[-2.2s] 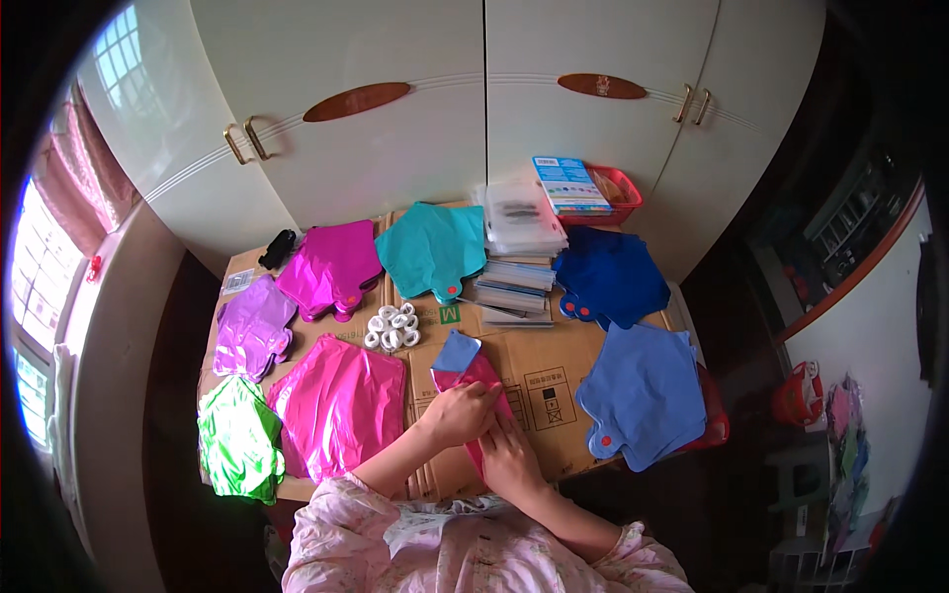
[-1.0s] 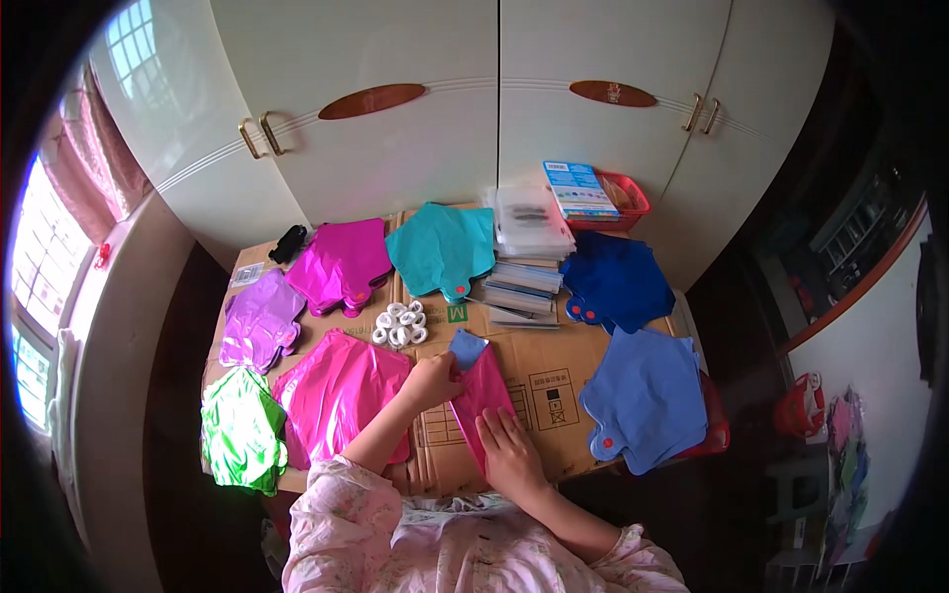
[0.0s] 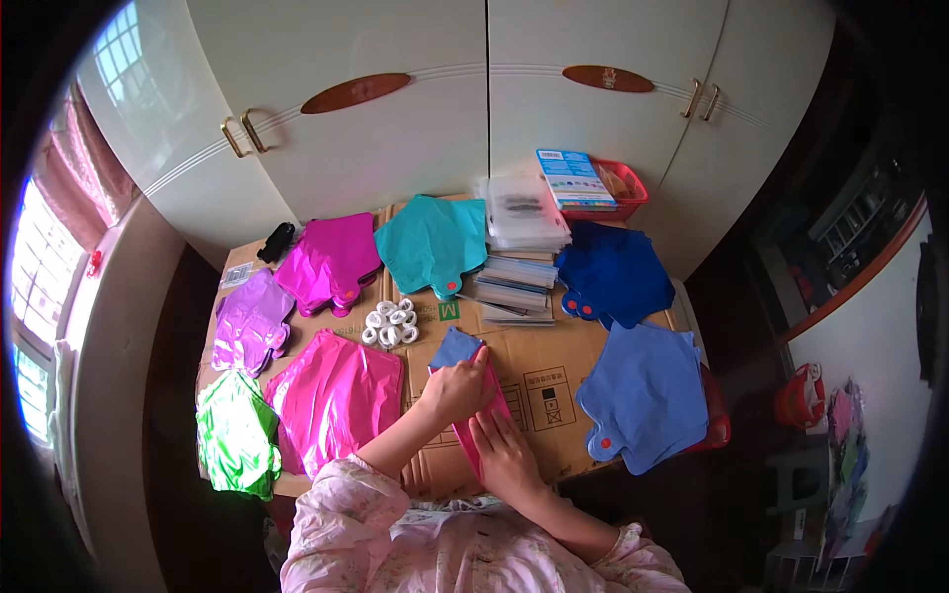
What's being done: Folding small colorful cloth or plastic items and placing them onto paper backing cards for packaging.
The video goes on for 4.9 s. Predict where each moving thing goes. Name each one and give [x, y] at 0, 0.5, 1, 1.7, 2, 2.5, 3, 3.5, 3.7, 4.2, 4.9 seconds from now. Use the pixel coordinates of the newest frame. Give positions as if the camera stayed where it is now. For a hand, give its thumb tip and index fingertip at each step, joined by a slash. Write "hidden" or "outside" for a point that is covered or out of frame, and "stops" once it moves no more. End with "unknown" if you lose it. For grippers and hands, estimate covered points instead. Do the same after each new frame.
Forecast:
folded pink and blue foil balloons: [483, 403] [483, 415] [487, 418] [486, 422] [483, 416] [480, 407] [480, 403] [478, 401] [477, 407] [480, 418] [487, 436]
left hand: [488, 387]/[480, 347] [486, 419]/[480, 339] [488, 417]/[481, 338] [488, 422]/[479, 338] [485, 412]/[478, 337] [454, 385]/[414, 339] [466, 422]/[447, 408] [467, 423]/[450, 416] [468, 424]/[451, 415] [468, 426]/[453, 421] [462, 433]/[462, 421]
right hand: [482, 450]/[477, 420] [502, 484]/[494, 455] [498, 408]/[489, 380] [514, 469]/[511, 442] [496, 449]/[488, 427] [494, 448]/[480, 423] [491, 451]/[478, 428] [493, 446]/[484, 424] [500, 443]/[497, 419] [502, 439]/[504, 414] [503, 441]/[508, 410]

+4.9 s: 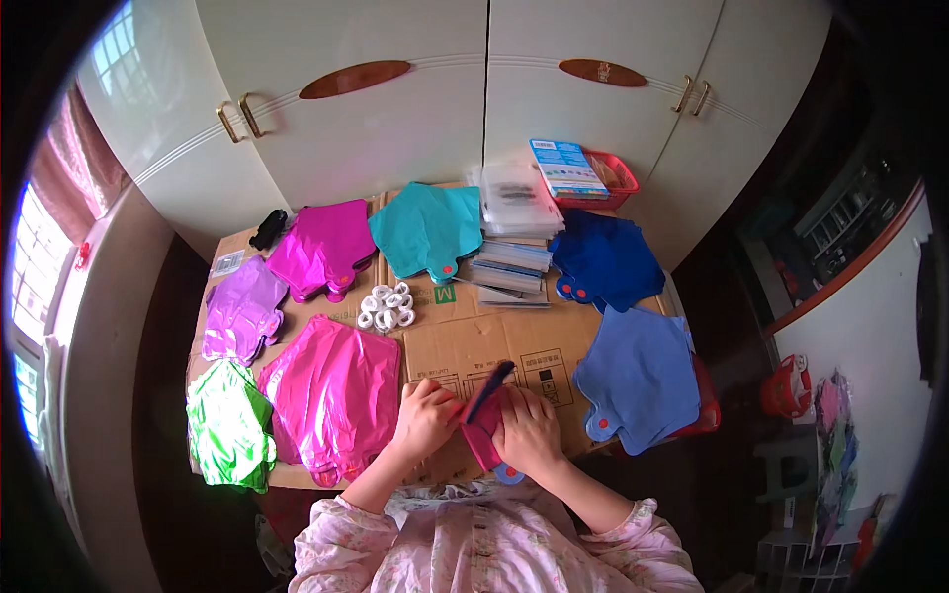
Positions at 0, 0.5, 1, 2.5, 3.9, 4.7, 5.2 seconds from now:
folded pink and blue foil balloons: [485, 420] [505, 431] [502, 435] [504, 435] [497, 462] [477, 449] [473, 445]
left hand: [459, 417]/[460, 405] [458, 429]/[466, 405] [454, 434]/[467, 406] [469, 462]/[461, 420] [469, 487]/[482, 474] [443, 457]/[438, 461] [443, 451]/[437, 454]
right hand: [501, 424]/[505, 393] [490, 441]/[502, 398] [496, 430]/[505, 394] [508, 399]/[491, 391] [521, 457]/[492, 441] [504, 443]/[501, 435] [493, 454]/[500, 446]

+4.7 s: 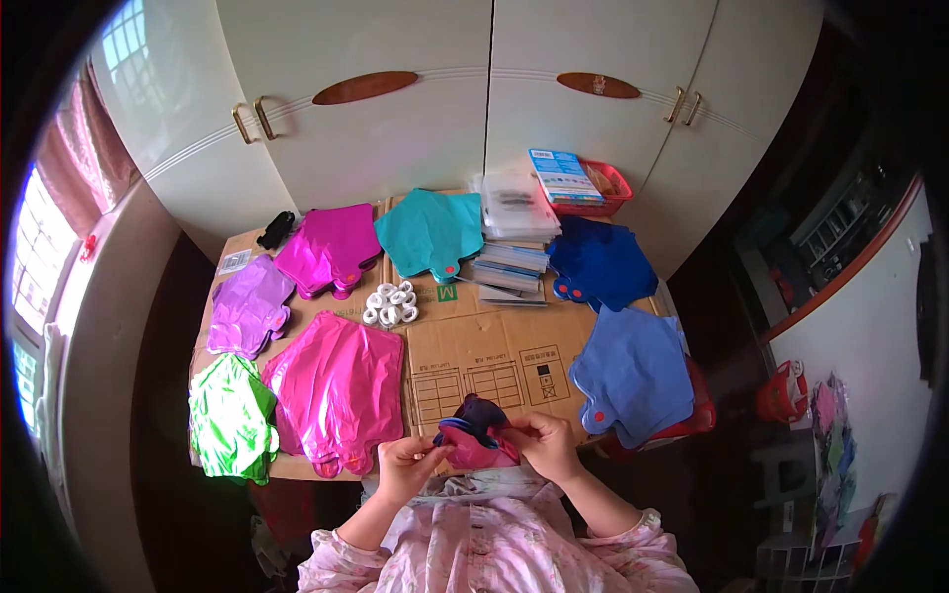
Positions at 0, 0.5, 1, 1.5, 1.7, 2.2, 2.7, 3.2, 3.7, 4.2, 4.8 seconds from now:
folded pink and blue foil balloons: [477, 439] [474, 434] [479, 426] [484, 412] [485, 411] [486, 410] [483, 415] [485, 413] [486, 408] stops
left hand: [444, 447]/[439, 451] [444, 441]/[438, 445] [451, 429]/[445, 434] [453, 402]/[458, 402] [452, 402]/[457, 401] [452, 402]/[457, 399] [453, 405]/[456, 400] [454, 405]/[456, 400] [454, 398]/[457, 395] stops
right hand: [503, 433]/[500, 425] [493, 442]/[499, 435] [499, 413]/[507, 417] [501, 397]/[505, 402] [502, 392]/[499, 400] [506, 383]/[500, 384] [517, 398]/[509, 390] [510, 388]/[510, 383] [504, 391]/[507, 375] [515, 381]/[505, 388] [508, 387]/[504, 378]

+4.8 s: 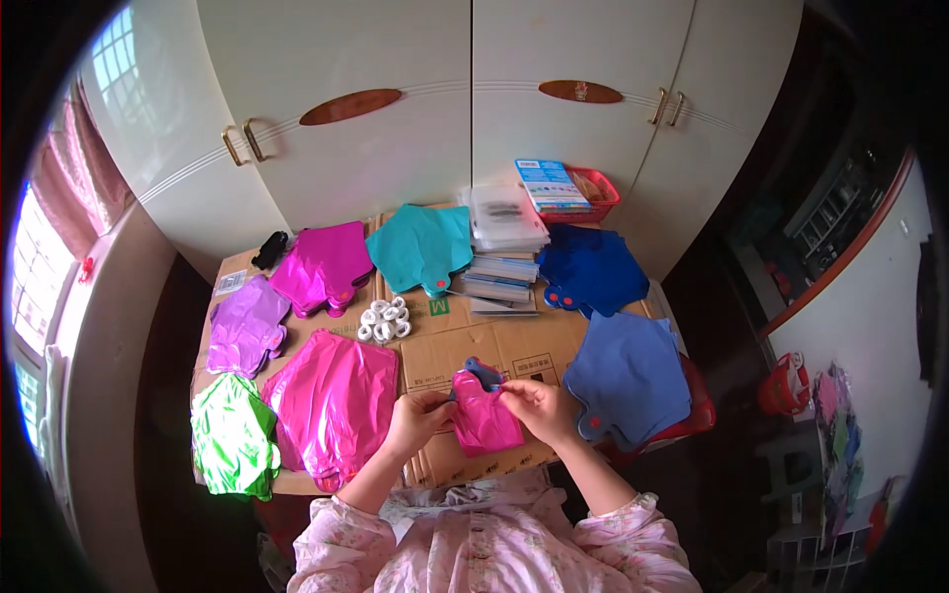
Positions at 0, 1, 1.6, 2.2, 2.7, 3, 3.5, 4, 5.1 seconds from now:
folded pink and blue foil balloons: [485, 414] [484, 418] [480, 428] [480, 429] [477, 427] [480, 428] [481, 431] [483, 433] hidden
left hand: [452, 404]/[454, 404] [450, 407]/[452, 397] [454, 431]/[453, 425] [449, 436]/[451, 428] [450, 435]/[454, 403] [483, 451]/[471, 401] [487, 458]/[469, 410] [489, 334]/[488, 331] [486, 306]/[478, 306]
right hand: [502, 397]/[499, 389] [499, 387]/[496, 382] [493, 400]/[478, 384] [490, 411]/[486, 399] [497, 411]/[488, 401] [495, 413]/[486, 400] [483, 442]/[478, 400] [482, 464]/[480, 415] unknown

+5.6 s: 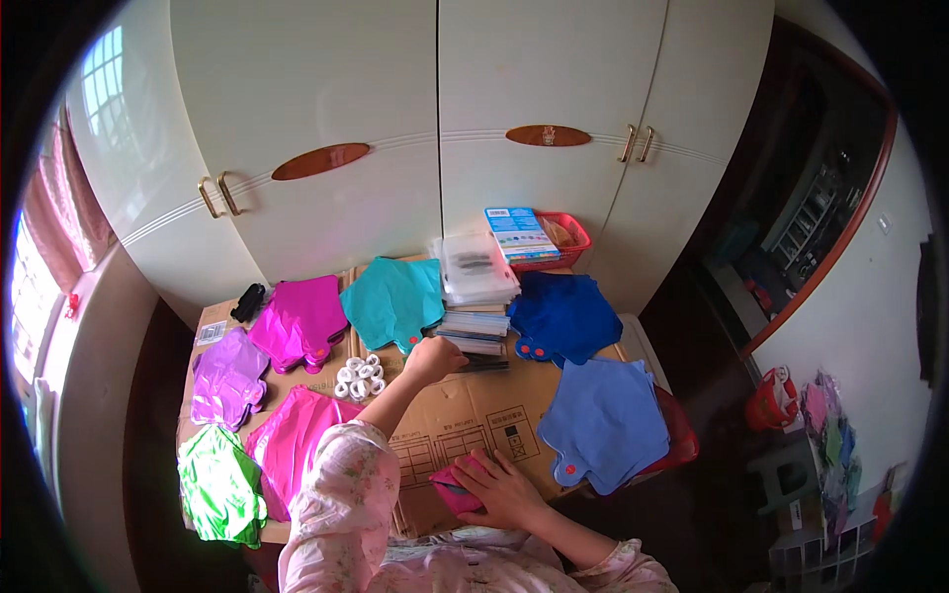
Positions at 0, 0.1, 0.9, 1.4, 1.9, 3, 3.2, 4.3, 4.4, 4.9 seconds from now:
folded pink and blue foil balloons: [460, 486] [460, 486] [460, 487] [479, 511] [454, 465] [457, 461] [457, 460] [458, 469] [458, 469] [452, 457]
paper backing card: [476, 365] [476, 363] [480, 376] [459, 454] [466, 445] [465, 450] [465, 449] [466, 442] [465, 441] [455, 447]
left hand: [463, 363]/[458, 361] [462, 364]/[461, 361] [460, 395]/[457, 393] [401, 491]/[405, 477] [439, 515]/[435, 488] [452, 516]/[456, 484] [453, 519]/[456, 485] [458, 525]/[463, 489] [457, 525]/[464, 489] [484, 526]/[476, 480]
right hand: [461, 515]/[456, 467] [461, 515]/[456, 467] [464, 516]/[459, 468] [490, 516]/[488, 505] [450, 457]/[453, 443] [486, 477]/[444, 437] [486, 477]/[443, 438] [451, 461]/[427, 448] [452, 461]/[426, 448] [364, 393]/[374, 385]

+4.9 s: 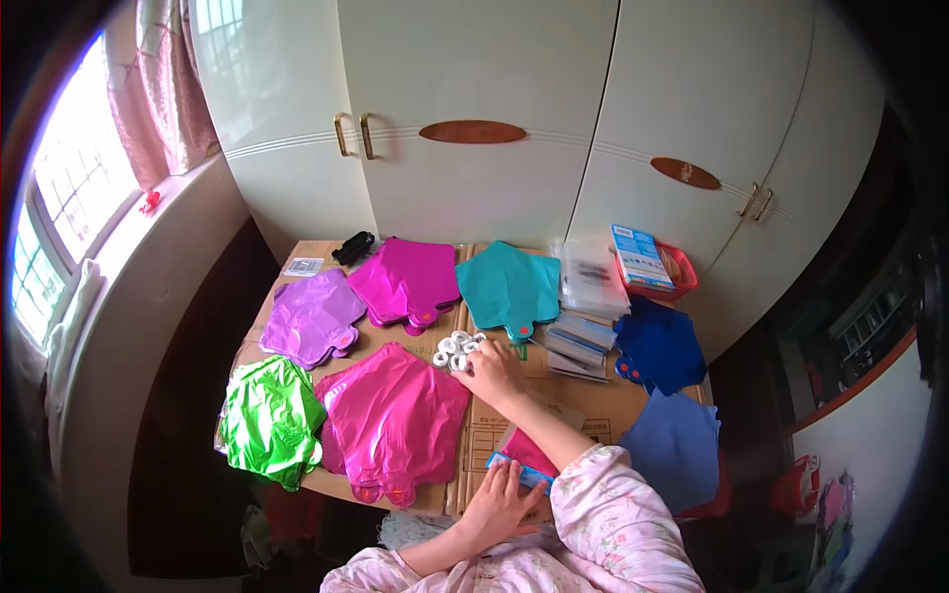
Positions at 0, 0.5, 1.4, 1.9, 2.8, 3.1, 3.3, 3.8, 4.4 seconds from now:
small white ribbon coil: [472, 359] [523, 396] [529, 431] hidden hidden hidden hidden hidden hidden
left hand: [535, 526]/[545, 480] [536, 526]/[547, 480] [533, 525]/[545, 484] [533, 525]/[545, 484] [531, 525]/[545, 484] [532, 525]/[546, 484] [534, 524]/[546, 483] [521, 496]/[541, 477] [524, 484]/[538, 471]
right hand: [459, 368]/[471, 364] [526, 402]/[527, 397] [537, 441]/[539, 426] [540, 449]/[529, 438] [530, 448]/[528, 446] [530, 450]/[527, 445] [532, 450]/[532, 446] [513, 423]/[512, 401] [583, 308]/[579, 286]

